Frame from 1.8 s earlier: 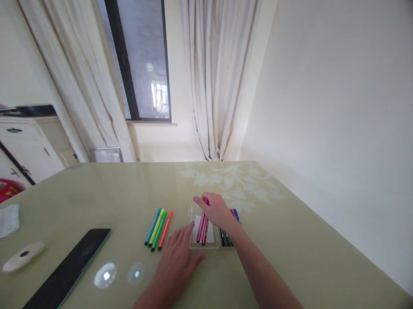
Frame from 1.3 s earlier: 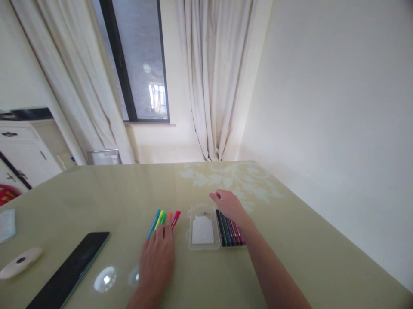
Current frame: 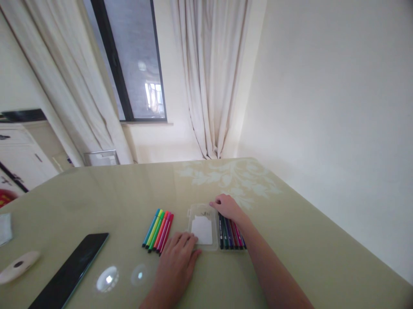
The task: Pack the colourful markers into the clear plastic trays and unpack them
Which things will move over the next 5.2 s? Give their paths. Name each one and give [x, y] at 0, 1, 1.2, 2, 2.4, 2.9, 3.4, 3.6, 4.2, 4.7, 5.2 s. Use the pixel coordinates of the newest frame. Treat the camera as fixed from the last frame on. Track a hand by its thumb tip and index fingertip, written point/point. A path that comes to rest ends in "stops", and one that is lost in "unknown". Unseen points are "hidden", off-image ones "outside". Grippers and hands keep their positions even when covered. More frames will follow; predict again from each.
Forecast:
black marker: [221, 233] [187, 229] [178, 220] [167, 234] stops
dark green marker: [225, 233] [190, 229] [181, 219] [172, 232] stops
purple marker: [230, 234] [230, 234] [230, 234] [230, 234] [228, 222] [226, 225] [196, 234] [186, 225] [180, 220] [167, 236] [167, 236]
brown marker: [235, 236] [235, 236] [235, 236] [235, 236] [233, 223] [232, 226] [199, 234] [189, 225] [182, 222] [170, 238] [170, 238]
magenta marker: [239, 238] [239, 238] [239, 238] [239, 238] [239, 238] [239, 238] [239, 238] [239, 238] [239, 238] [252, 233] [255, 216]
dark blue marker: [244, 241] [244, 241] [244, 241] [244, 241] [244, 241] [244, 241] [244, 241] [244, 241] [244, 241] [251, 241] [260, 232]
left hand: [196, 248]/[199, 240] [186, 236]/[186, 221] [173, 234]/[177, 220] [197, 249]/[199, 237] [196, 248]/[199, 236] [196, 248]/[200, 236] [199, 245]/[197, 227] [185, 236]/[186, 223] [174, 234]/[177, 227] [204, 256]/[207, 238] [203, 255]/[206, 239]
right hand: [211, 202]/[217, 210] [179, 213]/[188, 221] [199, 198]/[203, 208] [213, 205]/[223, 213] [211, 196]/[222, 205] [210, 196]/[220, 205] [188, 209]/[198, 216] [184, 210]/[190, 216] [233, 206]/[235, 212] [231, 207]/[235, 211] [252, 191]/[257, 206]

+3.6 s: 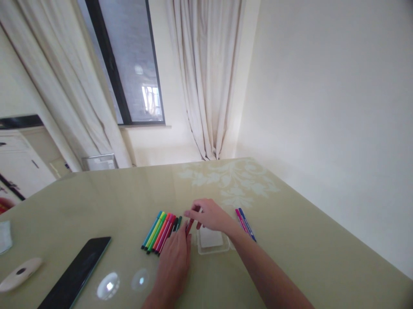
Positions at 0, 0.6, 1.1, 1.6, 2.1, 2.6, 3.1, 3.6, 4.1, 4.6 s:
clear plastic marker case: [223, 236] [223, 236] [225, 227] [224, 231] [226, 228] [237, 222] [259, 217] stops
purple marker: [188, 226] [182, 222] [167, 236] stops
brown marker: [191, 226] [184, 223] [170, 239] stops
magenta marker: [241, 221] [241, 221] [250, 231] [253, 214] [216, 237] [186, 224] [185, 223] [182, 229] stops
dark blue marker: [247, 224] [247, 224] [255, 232] [263, 222] [218, 241] [188, 227] [185, 227] [189, 228] [201, 232] [208, 250]
left hand: [187, 236]/[187, 224] [176, 235]/[178, 228] [206, 256]/[209, 238] [205, 255]/[208, 239] [198, 252]/[208, 232] [179, 240]/[176, 231] [175, 238]/[175, 230] [180, 237]/[181, 233] [191, 241]/[196, 238] [203, 250]/[203, 251]
right hand: [186, 211]/[192, 216] [233, 206]/[235, 211] [232, 207]/[235, 211] [252, 190]/[256, 205] [210, 221]/[214, 235] [237, 217]/[230, 212] [255, 210]/[249, 204] [256, 207]/[250, 202] [225, 217]/[221, 217] [221, 217]/[216, 218]

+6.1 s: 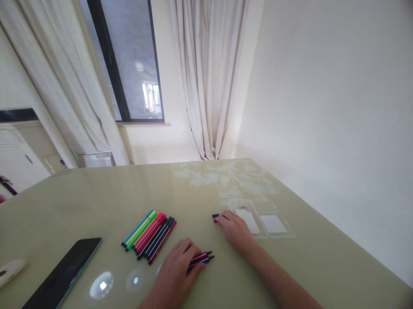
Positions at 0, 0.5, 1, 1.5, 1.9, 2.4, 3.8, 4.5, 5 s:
dark green marker: [158, 236] [158, 236] [158, 236] [158, 236] [158, 236] [158, 236] [158, 236] [197, 244] [198, 240]
purple marker: [161, 238] [161, 238] [161, 238] [161, 238] [171, 222] [175, 233] [184, 256] stops
brown marker: [163, 242] [175, 234] [197, 247] [192, 244] [192, 256] stops
left hand: [202, 261]/[203, 260] [171, 238]/[171, 240] [200, 249]/[201, 249] [193, 243]/[194, 247] [174, 235]/[175, 233] [173, 236]/[172, 236] [178, 236]/[179, 238] [195, 248]/[195, 246] [191, 242]/[192, 243]
right hand: [220, 221]/[215, 222] [213, 225]/[211, 224] [202, 249]/[199, 245] [221, 221]/[216, 219] [218, 224]/[215, 226] [214, 224]/[213, 221] [220, 229]/[219, 227] [204, 245]/[199, 237] [211, 233]/[206, 230]

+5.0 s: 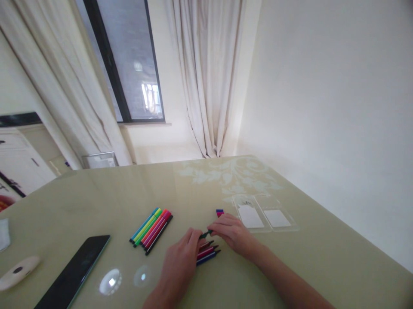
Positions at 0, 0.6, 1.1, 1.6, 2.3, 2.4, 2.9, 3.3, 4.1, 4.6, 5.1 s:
pink marker: [157, 228] [157, 228] [157, 228] [157, 228] [157, 228] [157, 228] [157, 228] [157, 228] [157, 228] [171, 222] [205, 237]
red marker: [159, 230] [159, 230] [159, 230] [159, 230] [159, 230] [159, 230] [165, 221] [182, 224] [188, 234] [182, 239] [182, 239]
black marker: [159, 234] [159, 234] [177, 227] [199, 237] [175, 224] [181, 231] [184, 241] stops
dark green marker: [203, 235] [190, 243] stops
dark green marker cap: [210, 232] hidden hidden [212, 210] stops
black marker cap: hidden hidden hidden [205, 235] [220, 209] [213, 215] stops
left hand: [197, 238]/[198, 239] [182, 231]/[184, 233] [176, 230]/[176, 230] [196, 240]/[199, 240] [179, 228]/[180, 229] [181, 230]/[183, 233] [163, 229]/[161, 228] [178, 228]/[180, 227] [182, 231]/[182, 235] [164, 227]/[163, 228] [194, 236]/[197, 233]
right hand: [216, 228]/[211, 226] [216, 217]/[211, 216] [210, 223]/[205, 214] [207, 235]/[204, 232] [221, 213]/[216, 209] [217, 215]/[212, 211] [215, 217]/[213, 218] [211, 220]/[209, 213] [211, 223]/[213, 223] [211, 222]/[210, 216] [207, 232]/[204, 227]

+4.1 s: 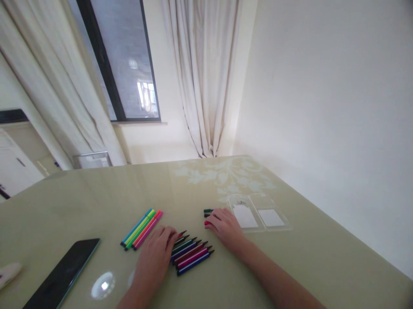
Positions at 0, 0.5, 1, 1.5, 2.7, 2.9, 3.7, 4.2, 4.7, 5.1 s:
bright green marker: [141, 231] [141, 231] [141, 231] [141, 231] [141, 231] [141, 231] [141, 231] [141, 231] [141, 231] [153, 220]
orange marker: [146, 228] [146, 228] [146, 228] [146, 228] [154, 220] [154, 221] [205, 233] [173, 218] [173, 231] [159, 239]
pink marker: [149, 229] [161, 223] [193, 237] [197, 239] [170, 239] stops
red marker: [179, 236] [173, 242] stops
pink marker cap: hidden hidden hidden [203, 234] [213, 225] [207, 224] stops
orange marker cap: hidden hidden hidden hidden hidden hidden hidden [228, 208] [219, 225] [219, 225]
left hand: [175, 232]/[175, 236] [157, 228]/[156, 229] [188, 237]/[190, 234] [190, 239]/[196, 237] [147, 227]/[145, 224] [146, 229]/[142, 229] [190, 244]/[193, 239] [165, 228]/[165, 229] [160, 228]/[159, 231] [147, 226]/[147, 227]
right hand: [206, 223]/[207, 223] [205, 222]/[204, 217] [201, 233]/[198, 228] [207, 233]/[200, 231] [212, 225]/[214, 227] [208, 224]/[208, 226] [204, 238]/[200, 235] [227, 211]/[222, 207] [216, 225]/[219, 227] [215, 223]/[213, 223]

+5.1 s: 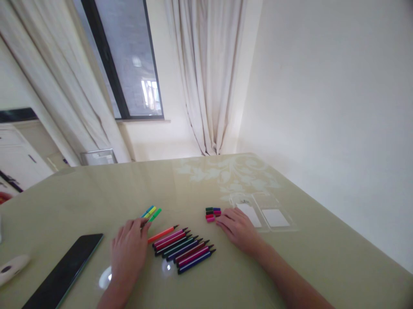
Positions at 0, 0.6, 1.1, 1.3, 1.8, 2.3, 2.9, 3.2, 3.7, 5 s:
light blue marker: [148, 212] [148, 212] [148, 212] [148, 212] [148, 212] [148, 212] [148, 212] [148, 212] [148, 212] [200, 234]
yellow marker: [151, 213] [151, 213] [151, 213] [151, 213] [151, 213] [143, 224] [193, 232] [193, 234] [154, 224] [151, 227]
bright green marker: [153, 218] [197, 236] [176, 228] [160, 222] [160, 234] stops
bright green marker cap: hidden [205, 236] [222, 211] [223, 209] [209, 225] stops
yellow marker cap: hidden hidden hidden hidden hidden hidden [203, 231] [202, 235] [219, 207] [211, 227]
left hand: [149, 223]/[149, 224] [192, 241]/[196, 236] [174, 231]/[180, 227] [160, 224]/[161, 222] [148, 222]/[148, 223] [139, 225]/[137, 225] [188, 238]/[190, 234] [187, 237]/[189, 236] [153, 223]/[154, 223] [193, 242]/[194, 235]
right hand: [217, 222]/[215, 222] [208, 237]/[204, 234] [228, 216]/[219, 210] [227, 211]/[222, 207] [211, 225]/[212, 227] [211, 226]/[211, 227] [207, 234]/[203, 227] [209, 233]/[205, 231] [224, 210]/[220, 209] [206, 239]/[203, 233]

